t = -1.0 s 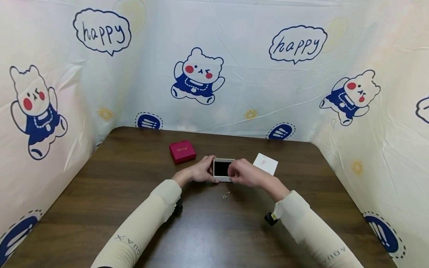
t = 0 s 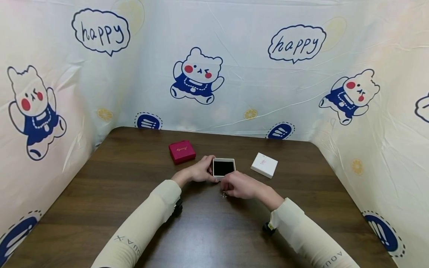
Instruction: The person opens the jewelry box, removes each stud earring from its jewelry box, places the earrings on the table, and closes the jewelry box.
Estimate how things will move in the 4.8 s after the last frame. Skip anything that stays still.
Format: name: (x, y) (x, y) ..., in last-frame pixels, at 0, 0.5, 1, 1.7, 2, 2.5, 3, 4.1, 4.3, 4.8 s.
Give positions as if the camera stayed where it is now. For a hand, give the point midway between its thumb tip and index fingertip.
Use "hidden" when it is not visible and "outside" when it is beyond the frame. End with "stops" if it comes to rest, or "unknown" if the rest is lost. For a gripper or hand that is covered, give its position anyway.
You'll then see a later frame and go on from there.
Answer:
white jewelry box lid: (264, 165) (264, 165) (264, 165) (264, 165) (264, 165) (264, 164) (264, 164) (251, 164) (249, 164) (241, 165)
right hand: (218, 193) (222, 187) (227, 179) (238, 172) (244, 168) (253, 167) (256, 166) (245, 164) (242, 164) (234, 165)

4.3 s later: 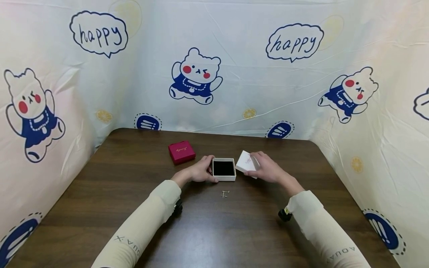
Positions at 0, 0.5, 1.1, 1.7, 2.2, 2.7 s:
white jewelry box lid: (248, 164) (240, 165) (230, 164) (225, 165) stops
right hand: (242, 164) (234, 165) (224, 165) (217, 166) (215, 167) (215, 170)

